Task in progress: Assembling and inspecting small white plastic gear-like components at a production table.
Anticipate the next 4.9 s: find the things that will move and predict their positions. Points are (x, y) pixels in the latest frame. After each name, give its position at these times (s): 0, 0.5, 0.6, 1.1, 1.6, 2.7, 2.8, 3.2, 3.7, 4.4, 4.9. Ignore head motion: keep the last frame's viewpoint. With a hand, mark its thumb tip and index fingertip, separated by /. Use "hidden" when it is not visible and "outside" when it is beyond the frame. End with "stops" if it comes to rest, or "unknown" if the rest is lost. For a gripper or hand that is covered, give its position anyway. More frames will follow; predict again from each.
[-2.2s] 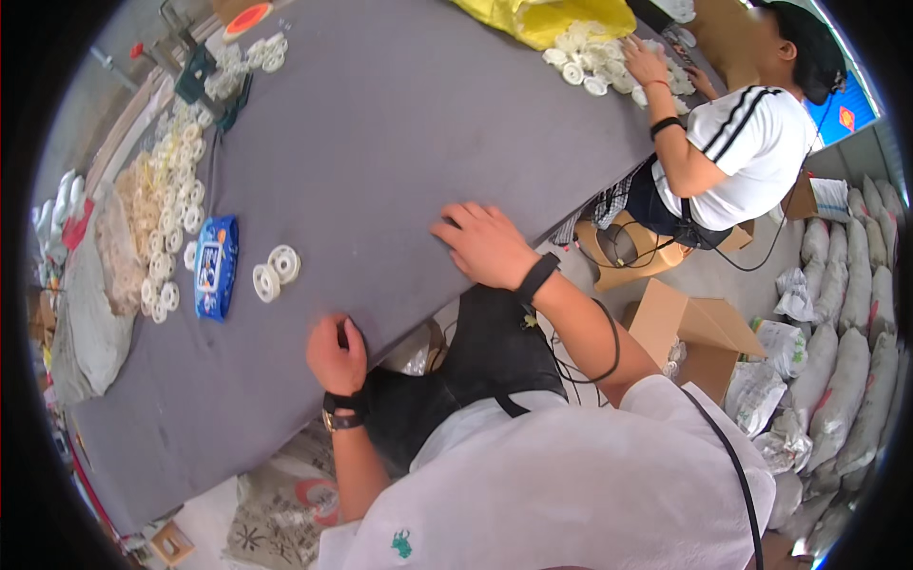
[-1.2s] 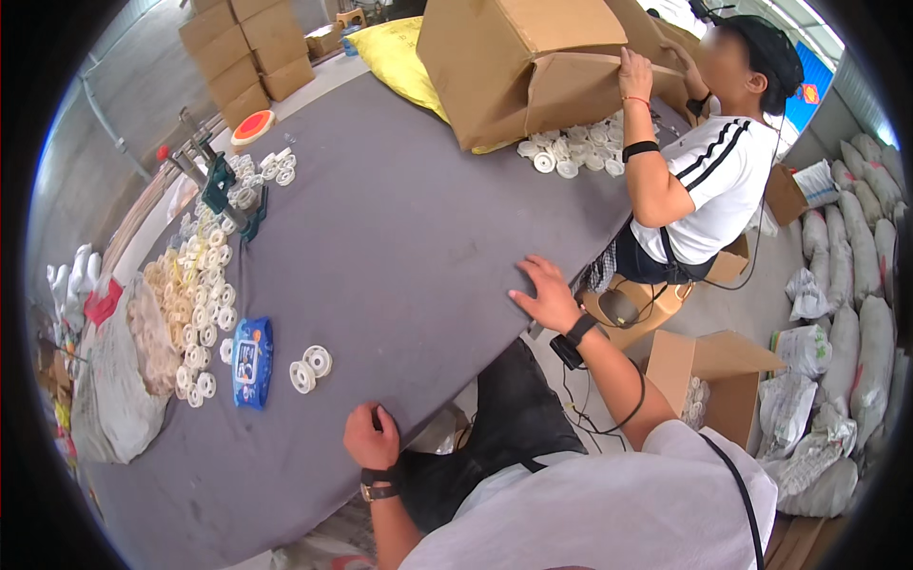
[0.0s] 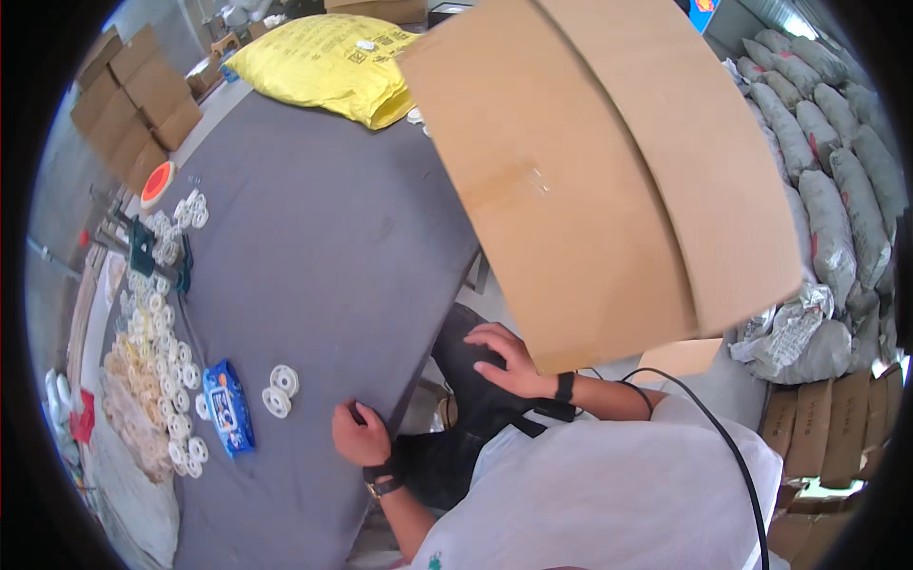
large open cardboard box: (606, 178) (606, 178) (606, 178) (606, 178) (571, 294) (550, 303) stops
left hand: (356, 405)/(351, 402) (360, 404)/(351, 399) (359, 402)/(351, 398) (358, 403)/(348, 401) (354, 401)/(345, 397) (349, 398)/(336, 395) (348, 402)/(336, 399) (352, 401)/(342, 398) (374, 405)/(368, 398) (454, 417)/(446, 409) (441, 346)/(446, 336)
right hand: (479, 367)/(468, 342) (602, 392)/(591, 395) (624, 383)/(612, 384) (583, 368)/(575, 368) (576, 380)/(579, 355) (618, 352)/(614, 350) (612, 367)/(611, 366) (593, 423)/(596, 422) (581, 373)/(572, 372) (575, 344)/(569, 348) (601, 338)/(595, 338)

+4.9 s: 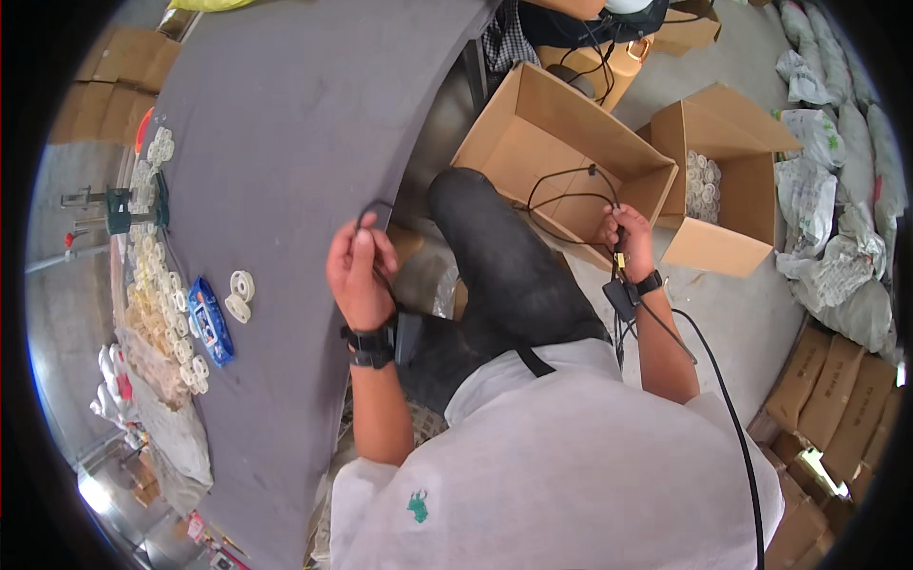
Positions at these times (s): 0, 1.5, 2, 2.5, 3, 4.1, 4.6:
left hand: (364, 231)/(374, 216) outside/(222, 560) (130, 425)/(126, 409) (251, 168)/(250, 167) (337, 120)/(336, 119) (332, 86)/(346, 77) (250, 107)/(258, 96)
right hand: (614, 212)/(606, 211) (604, 251)/(608, 251) (574, 122)/(568, 112) (551, 118)/(543, 106) (563, 135)/(554, 125) (345, 198)/(354, 171) (308, 227)/(323, 206)

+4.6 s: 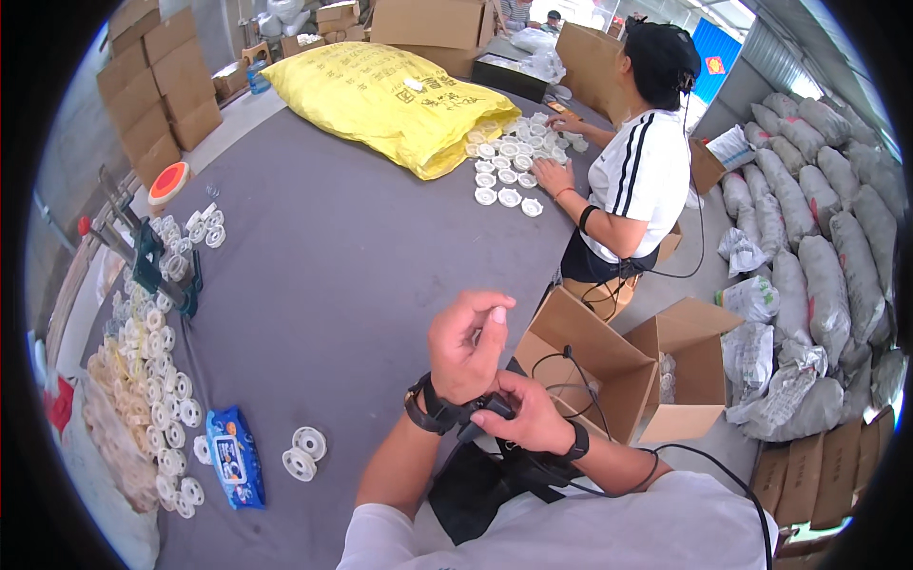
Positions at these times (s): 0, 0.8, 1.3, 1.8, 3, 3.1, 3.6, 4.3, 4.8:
left hand: (496, 310)/(507, 305) (493, 305)/(500, 308) (477, 313)/(488, 324) (477, 312)/(485, 323) (483, 308)/(491, 319) stops
right hand: (473, 415)/(480, 400) (509, 367)/(503, 344) stops

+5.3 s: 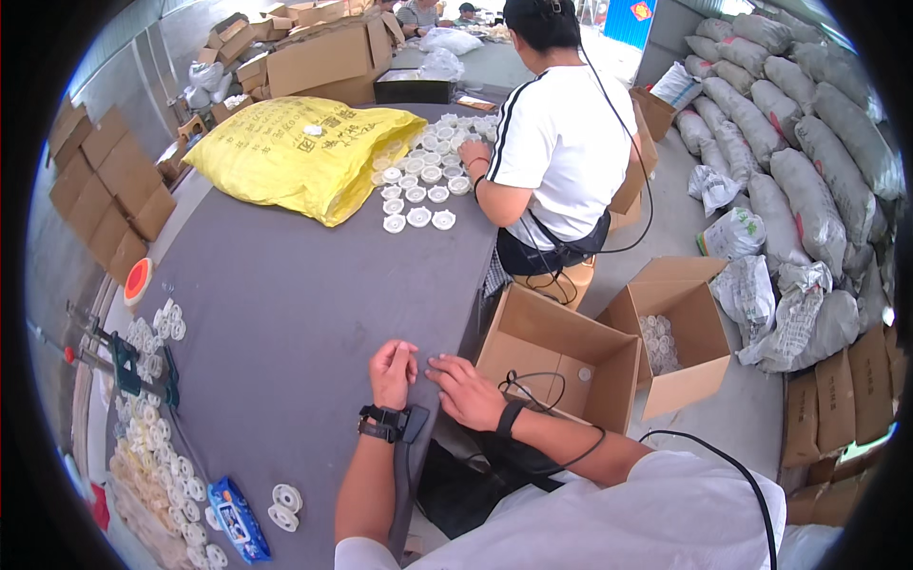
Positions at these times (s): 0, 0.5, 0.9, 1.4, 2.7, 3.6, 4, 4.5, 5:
left hand: (404, 341)/(415, 350) (404, 341)/(415, 348) (406, 340)/(417, 348) (407, 339)/(418, 348) (407, 339)/(419, 348) (411, 338)/(422, 347) (422, 335)/(430, 339) (423, 326)/(432, 337) (423, 327)/(433, 337)

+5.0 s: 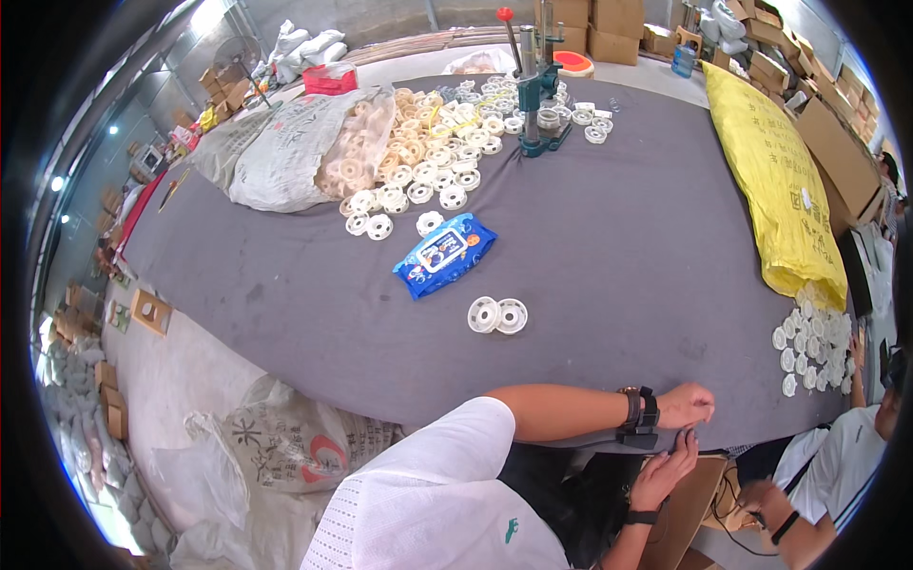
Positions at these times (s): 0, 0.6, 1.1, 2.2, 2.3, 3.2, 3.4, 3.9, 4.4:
left hand: (711, 410)/(701, 421) (705, 406)/(698, 416) (705, 413)/(699, 423) (700, 403)/(693, 415) (700, 404)/(693, 417) (699, 405)/(694, 414) (709, 409)/(706, 417) (501, 516)/(525, 524) (517, 540)/(500, 555)

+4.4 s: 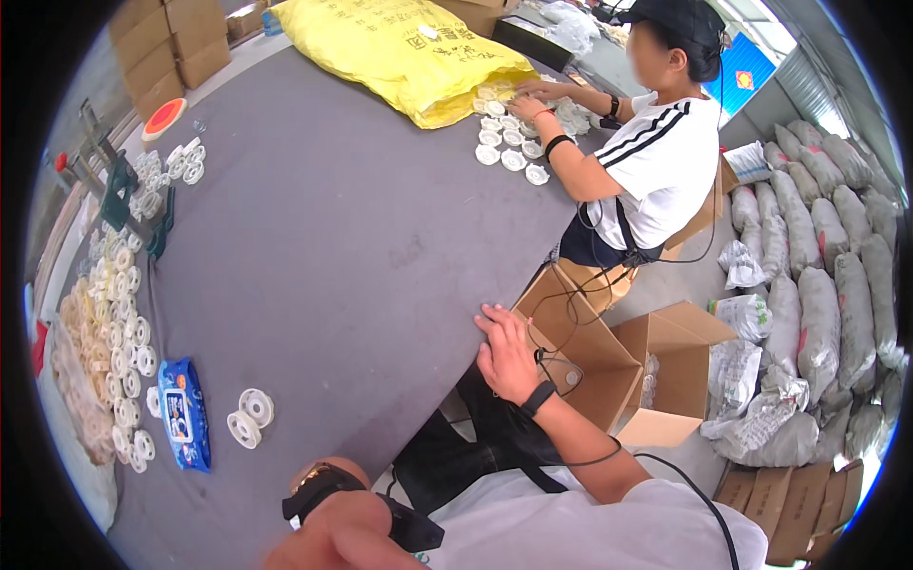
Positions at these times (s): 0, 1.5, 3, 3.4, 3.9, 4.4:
right hand: (488, 347)/(481, 319) (482, 347)/(480, 319) (480, 346)/(479, 319) (481, 348)/(478, 321) (487, 335)/(483, 318) (496, 293)/(496, 280)

